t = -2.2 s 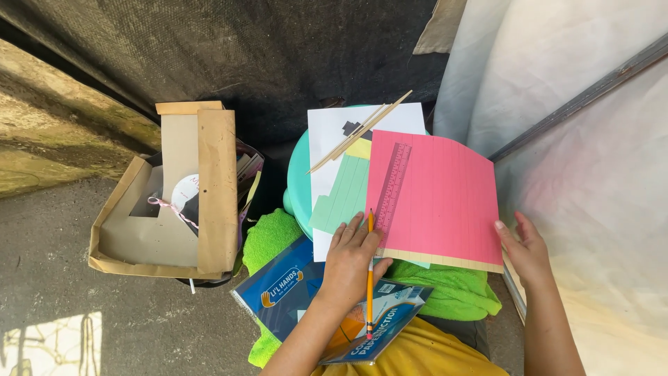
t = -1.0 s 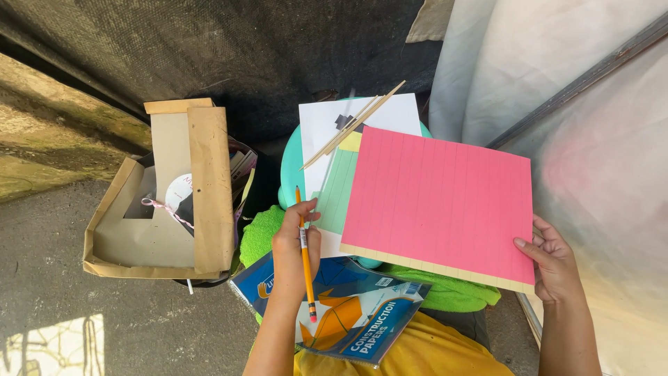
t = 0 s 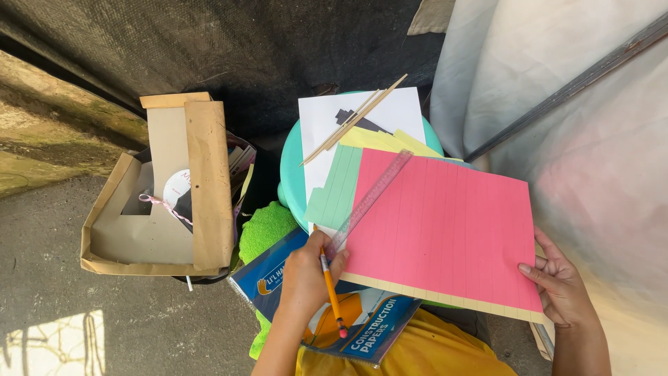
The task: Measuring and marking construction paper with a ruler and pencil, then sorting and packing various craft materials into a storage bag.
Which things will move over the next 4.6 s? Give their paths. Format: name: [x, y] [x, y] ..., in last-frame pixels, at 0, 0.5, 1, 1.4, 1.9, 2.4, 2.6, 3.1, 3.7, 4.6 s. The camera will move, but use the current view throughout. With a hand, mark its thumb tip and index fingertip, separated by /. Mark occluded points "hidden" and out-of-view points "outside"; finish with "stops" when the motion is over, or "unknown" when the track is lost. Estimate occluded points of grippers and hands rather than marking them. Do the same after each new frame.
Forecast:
pink and cream lined paper sheets: [438, 230] [428, 237] [395, 240] [385, 238] [381, 239] [376, 228] [375, 226] [379, 224] [376, 226] [379, 235]
clear plastic ruler: [364, 206] [361, 214] [314, 204] [305, 206] [287, 205] [286, 201] [292, 199] [291, 195] [280, 188] [289, 192]
orange pencil: [329, 280] [319, 299] [289, 301] [271, 301] [260, 299] [254, 294] [257, 290] [256, 285] [263, 279] [262, 285]
blue lined paper sheet: [452, 161] [452, 161] [452, 161] [452, 161] [455, 169] [552, 201] [566, 173] [384, 229] [374, 243] [378, 248]
left hand: [345, 255]/[331, 257] [335, 272]/[328, 267] [309, 273]/[301, 268] [298, 269]/[290, 264] [295, 269]/[287, 265] [292, 261]/[284, 259] [294, 258]/[285, 259] [295, 257]/[286, 256] [294, 255]/[283, 250] [298, 262]/[287, 257]
right hand: [524, 267]/[528, 227] [510, 271]/[511, 228] [475, 269]/[476, 226] [495, 212]/[503, 198] [473, 225]/[470, 197] [597, 172]/[596, 179] [639, 189]/[648, 191] [384, 254]/[384, 250] [363, 278]/[375, 269] [408, 152]/[410, 140]

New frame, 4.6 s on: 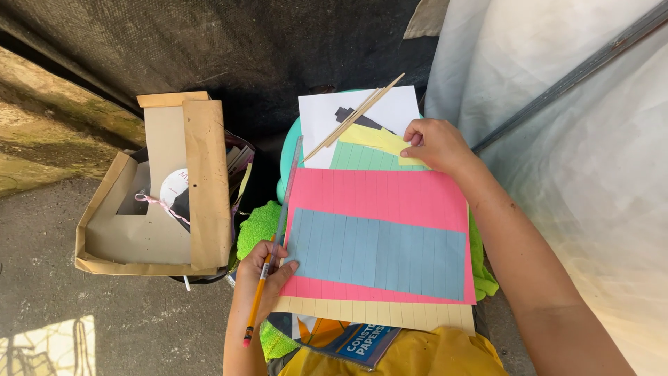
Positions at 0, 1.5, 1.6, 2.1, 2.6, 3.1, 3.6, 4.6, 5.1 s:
pink and cream lined paper sheets: [378, 239] [379, 238] [381, 238] [378, 234] [377, 233] [380, 231] [377, 224] [377, 216] [378, 218]
clear plastic ruler: [288, 195] [296, 194] [298, 194] [294, 192] [295, 192] [302, 194] [301, 187] stops
orange pencil: [260, 288] [266, 287] [267, 288] [267, 287] [268, 287] [270, 295] [271, 282] [273, 270] [273, 270]
bunch of yellow and black paper strips: [376, 137] [381, 138] [380, 137] [372, 138] [371, 138] [385, 144] [404, 144] [428, 145] [404, 179]
single yellow paper strip: [417, 160] [369, 221] stops
left hand: [296, 266]/[286, 260] [300, 264]/[290, 259] [300, 265]/[290, 260] [297, 263]/[289, 257] [298, 264]/[289, 257] [300, 264]/[293, 260] [300, 254]/[293, 249] [301, 244]/[294, 238] [301, 246]/[295, 238]
right hand: [407, 157]/[408, 146] [403, 156]/[407, 137] [389, 152]/[399, 128] [381, 153]/[388, 136] [379, 152]/[386, 140] [386, 153]/[389, 140] [402, 152]/[405, 146] [413, 152]/[416, 151] [402, 180]/[397, 178]

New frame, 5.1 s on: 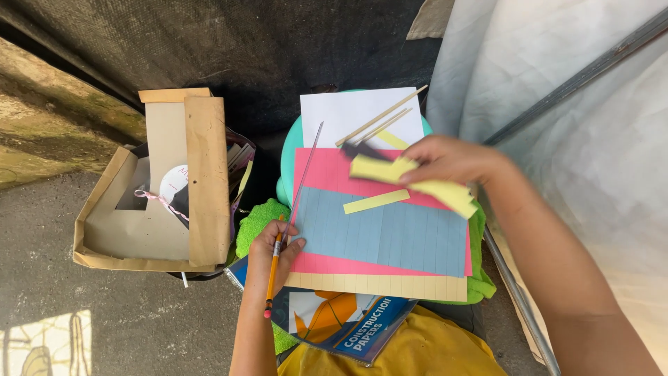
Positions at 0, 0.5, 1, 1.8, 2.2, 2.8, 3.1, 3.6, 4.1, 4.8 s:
pink and cream lined paper sheets: [380, 216] [381, 215] [381, 215] [381, 217] [380, 216] [379, 214] [368, 187] [369, 181] [373, 236] [374, 215]
clear plastic ruler: [303, 180] [304, 180] [304, 179] [306, 183] [307, 185] [305, 185] [284, 157] [291, 153] [295, 198] [291, 178]
orange pencil: [274, 265] [276, 266] [276, 266] [278, 270] [278, 272] [275, 274] [264, 246] [271, 238] [257, 286] [263, 268]
mint green lined paper sheet: [365, 149] [365, 149] [365, 149] [365, 149] [365, 149] [365, 149] [366, 153] [366, 157] [367, 160] [350, 126]
bunch of yellow and black paper strips: [407, 178] [377, 210] stops
single yellow paper strip: [392, 139] [392, 139] [436, 131] [365, 174] stops
bunch of wooden skewers: [381, 118] [381, 118] [381, 118] [373, 125] [374, 134] [358, 125] [352, 88] [353, 181] [366, 197] [366, 197]
left hand: [302, 242]/[297, 234] [302, 243]/[298, 236] [303, 244]/[298, 236] [304, 246]/[299, 239] [303, 247]/[299, 240] [302, 244]/[298, 239] [293, 221]/[288, 218] [295, 215]/[292, 208] [292, 262]/[287, 257] [294, 244]/[290, 238]
right hand: [406, 178]/[400, 176] [399, 147]/[419, 122] [430, 137]/[434, 123] [387, 135]/[366, 122] [384, 135]/[378, 136] [386, 125]/[386, 128] [402, 103]/[393, 96] [380, 183]/[369, 176] [375, 150]/[374, 138] [376, 101]/[373, 96]

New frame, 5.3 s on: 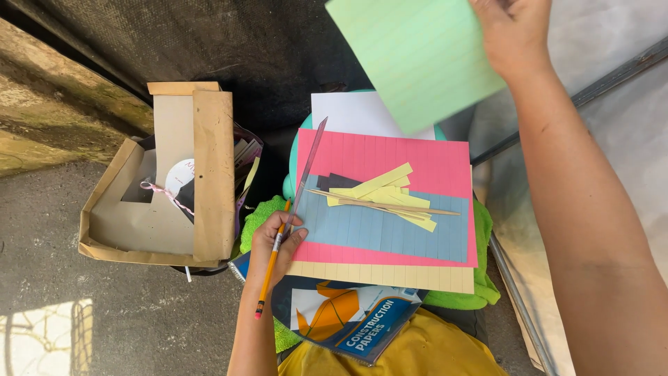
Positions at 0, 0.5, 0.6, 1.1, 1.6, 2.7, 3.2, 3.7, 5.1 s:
pink and cream lined paper sheets: [383, 202] [385, 202] [386, 203] [388, 203] [387, 188] stops
clear plastic ruler: [307, 172] [306, 171] [308, 170] [307, 166] [310, 140] [374, 150] stops
orange pencil: [272, 259] [273, 257] [275, 256] [278, 251] [283, 229] [354, 164] [325, 176] [338, 233] [343, 229]
mint green lined paper sheet: [417, 52] [389, 104] [382, 114] [364, 139] [368, 137] stops
left hand: [306, 232]/[301, 227] [307, 230]/[302, 226] [308, 230]/[303, 225] [310, 227]/[304, 220] [308, 207]/[299, 202] [361, 161]/[369, 136] [340, 156]/[342, 138] [346, 206]/[351, 193] [342, 190]/[326, 194]
right hand: outside/[479, 3] [417, 61]/[416, 56] [407, 74]/[404, 69] [382, 108]/[364, 94] [378, 121]/[361, 100] [425, 198]/[424, 194] [420, 202]/[421, 201] [412, 213]/[411, 212] [384, 199]/[380, 176]

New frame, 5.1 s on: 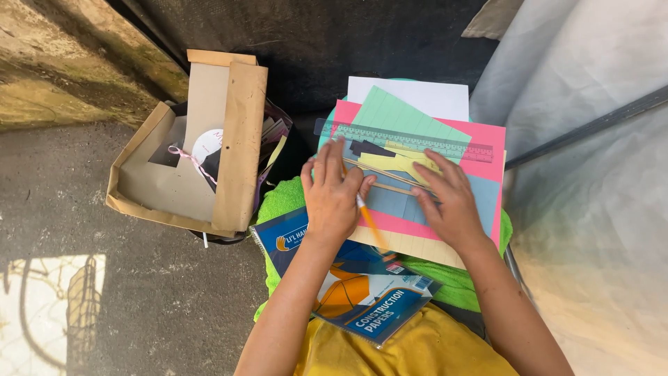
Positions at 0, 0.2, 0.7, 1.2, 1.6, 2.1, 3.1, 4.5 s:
orange pencil: [366, 214] [407, 190] [402, 205] [386, 194] stops
left hand: [375, 173]/[357, 176] [383, 182]/[369, 185] [390, 196]/[389, 201] [377, 191]/[382, 193] stops
right hand: [415, 188]/[413, 164] [455, 177]/[455, 155] [448, 188]/[445, 174] [391, 196]/[388, 166] [382, 210]/[385, 168] [384, 209]/[384, 170] [426, 187]/[423, 174] [427, 172]/[420, 167]

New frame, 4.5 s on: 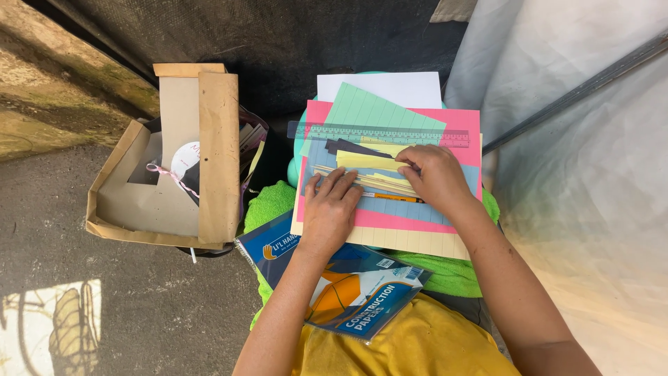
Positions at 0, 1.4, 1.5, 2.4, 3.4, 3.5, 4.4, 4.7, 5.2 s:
cut cardboard lid with round tag: [172, 161] [172, 161] [172, 161] [175, 166] [206, 138] [251, 122] [367, 122] stops
left hand: [355, 195]/[362, 192] [168, 244]/[158, 246] [177, 244]/[167, 246] [207, 227]/[197, 232] [192, 232]/[181, 227] [219, 215]/[208, 208] [309, 175]/[297, 160] [258, 168]/[257, 165] [236, 211]/[227, 205]
right hand: [405, 169]/[398, 164] [351, 193]/[358, 154] [351, 194]/[359, 154] [350, 196]/[358, 158] [374, 191]/[390, 138] [385, 200]/[406, 137] [337, 170]/[342, 122] [339, 172]/[343, 124] [343, 171]/[347, 125]

